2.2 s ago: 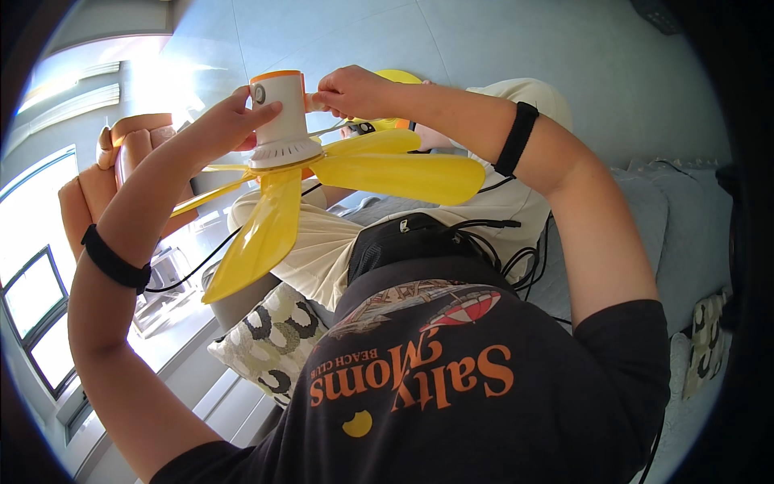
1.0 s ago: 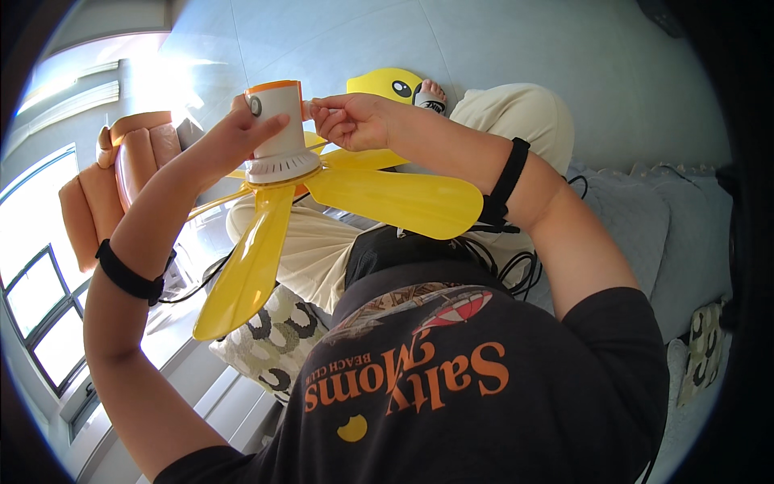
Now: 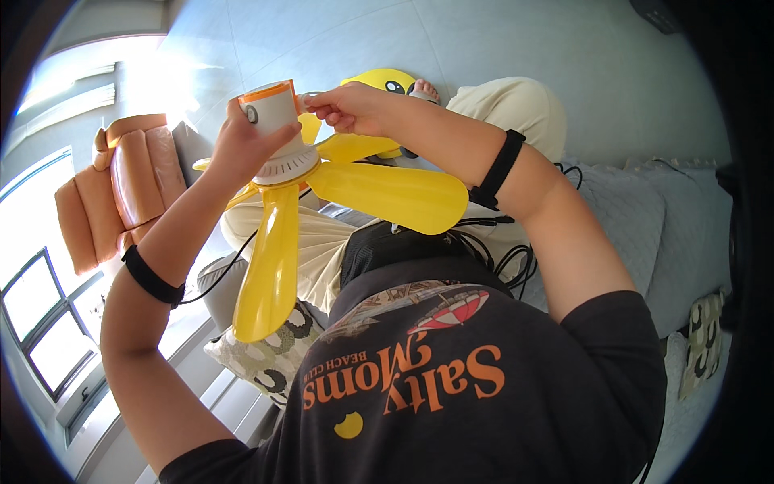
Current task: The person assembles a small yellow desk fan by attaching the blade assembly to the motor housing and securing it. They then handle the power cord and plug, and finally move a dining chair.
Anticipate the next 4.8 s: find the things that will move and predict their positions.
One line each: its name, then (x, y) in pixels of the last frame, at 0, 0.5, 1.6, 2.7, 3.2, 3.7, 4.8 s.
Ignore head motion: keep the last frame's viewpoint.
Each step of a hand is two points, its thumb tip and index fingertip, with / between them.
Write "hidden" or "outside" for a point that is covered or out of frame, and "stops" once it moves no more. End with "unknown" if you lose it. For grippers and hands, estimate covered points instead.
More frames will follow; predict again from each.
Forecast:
fan head with yellow blades and white-orange motor housing: (283, 160) (278, 163) (200, 196) (175, 194) (176, 193) (142, 208) (82, 222)
fan stand with yellow duck base: (377, 92) (381, 95) (357, 119) (375, 157) (381, 166) (388, 151) (397, 159)
left hand: (295, 127)/(255, 108) (286, 129)/(251, 108) (195, 147)/(165, 117) (165, 146)/(141, 105) (165, 144)/(142, 105) (121, 163)/(104, 119) (52, 188)/(41, 139)
right hand: (304, 99)/(312, 113) (309, 93)/(322, 119) (311, 83)/(315, 96) (212, 114)/(238, 105) (208, 84)/(215, 111) (174, 135)/(196, 102) (112, 142)/(129, 118)

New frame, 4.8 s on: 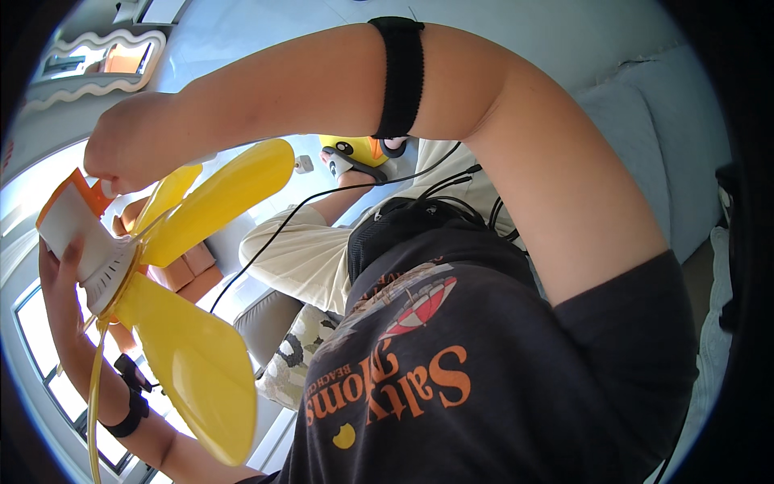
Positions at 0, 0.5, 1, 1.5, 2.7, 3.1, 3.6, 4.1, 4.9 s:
fan head with yellow blades and white-orange motor housing: (106, 269) (129, 262) (136, 260) (140, 259) (144, 266) (144, 267) (140, 239) (135, 222) (146, 178)
fan stand with yellow duck base: (348, 150) (342, 148) (321, 158) (304, 185) (293, 197) (299, 194) (226, 172) (257, 199) (269, 179)
left hand: (77, 240)/(61, 212) (95, 231)/(81, 207) (109, 224)/(91, 199) (115, 219)/(95, 196) (119, 227)/(96, 205) (118, 230)/(96, 208) (116, 202)/(100, 176) (121, 206)/(89, 154) (94, 359)/(78, 346)
right hand: (115, 195)/(124, 177) (130, 178)/(151, 166) (132, 191)/(147, 163) (146, 176)/(154, 161) (135, 182)/(136, 163) (153, 180)/(152, 170) (169, 188)/(128, 138) (150, 191)/(131, 172) (98, 140)/(102, 114)

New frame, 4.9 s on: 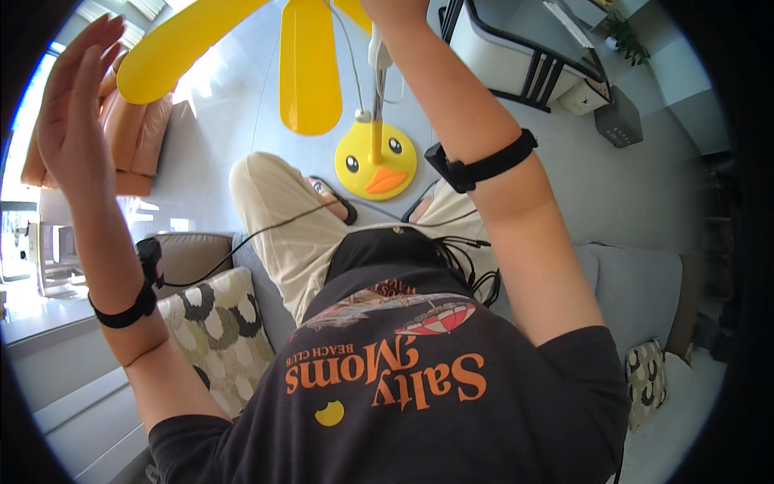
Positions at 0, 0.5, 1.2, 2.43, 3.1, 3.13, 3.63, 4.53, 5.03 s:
fan head with yellow blades and white-orange motor housing: (302, 30) (334, 28) outside outside (393, 2) (389, 1) (363, 16) (360, 24) (336, 14)
fan stand with yellow duck base: (376, 133) (361, 132) (405, 119) (409, 132) (395, 126) (393, 126) (378, 135) (393, 144) (392, 143)
bolt with white plastic knob: hidden hidden hidden hidden hidden hidden (366, 43) (332, 61) hidden
left hand: (91, 59)/(103, 25) (114, 222)/(115, 206) (233, 202)/(232, 200) (282, 191)/(280, 190) (235, 142)/(241, 140) (268, 132)/(273, 123) (369, 26)/(377, 37) (335, 45)/(339, 40) (350, 55)/(337, 35)
right hand: outside outside outside (484, 8)/(495, 2) (407, 17)/(424, 12) (404, 15)/(420, 12) (377, 46)/(380, 30) (351, 79)/(359, 55) (341, 85)/(340, 77)

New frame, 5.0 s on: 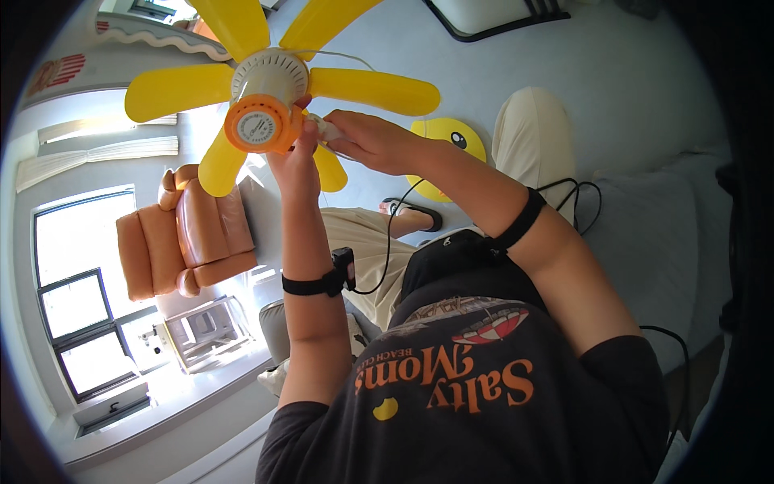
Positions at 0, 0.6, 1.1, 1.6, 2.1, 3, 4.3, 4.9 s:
fan head with yellow blades and white-orange motor housing: (270, 87) (261, 70) (260, 83) (255, 90) (255, 100) (251, 94) (237, 106) (240, 103)
fan stand with yellow duck base: (435, 148) (416, 153) (410, 156) stops
left hand: (310, 121)/(292, 99) (327, 98)/(311, 89) (339, 112)/(319, 103) (321, 127)/(316, 132) (304, 110)/(310, 131) (311, 115)/(313, 121) (317, 117)/(316, 118) (322, 120)/(313, 118)
right hand: (331, 147)/(328, 133) (273, 142)/(278, 79) (267, 82)/(279, 79) (267, 96)/(281, 78) (258, 71)/(263, 71) (260, 63)/(263, 55) (244, 83)/(257, 67) (250, 83)/(264, 66)

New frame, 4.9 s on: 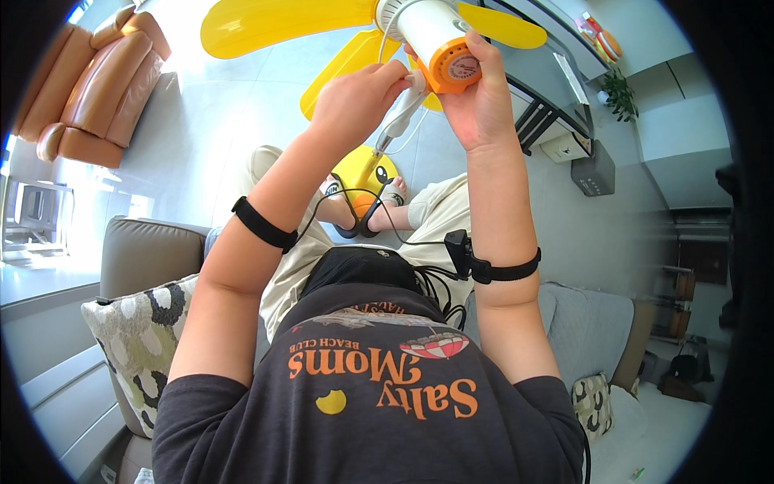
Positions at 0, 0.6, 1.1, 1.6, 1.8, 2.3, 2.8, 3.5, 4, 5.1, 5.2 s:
fan head with yellow blades and white-orange motor housing: (409, 17) (413, 18) (415, 15) (419, 16) (427, 18) (457, 8) outside outside outside (620, 127) (625, 138)
bolt with white plastic knob: (409, 80) (410, 80) (404, 77) (361, 77) (333, 93) hidden hidden hidden hidden hidden hidden
left hand: (409, 88)/(398, 79) (408, 79)/(391, 75) (404, 85)/(391, 81) (349, 75)/(349, 87) (335, 73)/(337, 89) (408, 98)/(397, 68) (397, 78)/(396, 52) (411, 83)/(396, 52) (402, 79)/(390, 59) (389, 120)/(381, 108) (386, 126)/(378, 115)
right hand: (473, 35)/(443, 23) (473, 34)/(438, 21) (471, 32)/(442, 21) (468, 31)/(444, 24) (463, 29)/(438, 25) (465, 14)/(436, 8) outside unknown

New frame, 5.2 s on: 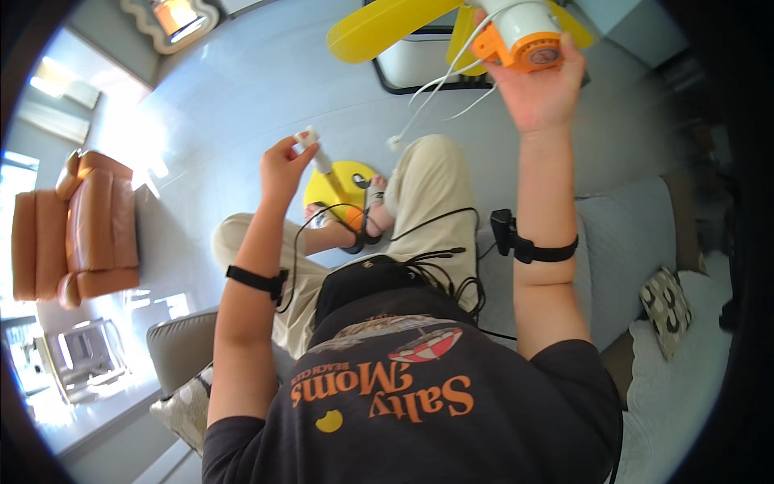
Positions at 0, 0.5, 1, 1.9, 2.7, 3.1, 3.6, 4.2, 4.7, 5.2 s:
fan head with yellow blades and white-orange motor housing: (514, 15) (608, 62) (709, 257) (585, 304) (559, 269) stops
fan stand with yellow duck base: (331, 177) (332, 183) (327, 178) (327, 178) (327, 178) (327, 178) (328, 182) (322, 170) (317, 183) (316, 179)
bolt with white plastic knob: hidden hidden hidden hidden hidden (377, 181) (376, 183) (333, 186) (283, 170) (302, 155)
left hand: (315, 148)/(306, 142) (313, 161)/(306, 156) (267, 143)/(262, 129) (345, 124)/(361, 131) (332, 196)/(351, 177) (299, 164)/(290, 136) (309, 155)/(307, 140) (333, 196)/(330, 182) (278, 172)/(275, 165) (296, 158)/(295, 154)
right hand: (571, 33)/outside (642, 124)/(606, 78) (691, 287)/(700, 285) (548, 293)/(559, 299) (335, 170)/(314, 168) (380, 157)/(371, 159) (381, 169)/(373, 168) (342, 177)/(325, 177) (327, 167)/(322, 165) (334, 146)/(329, 141)

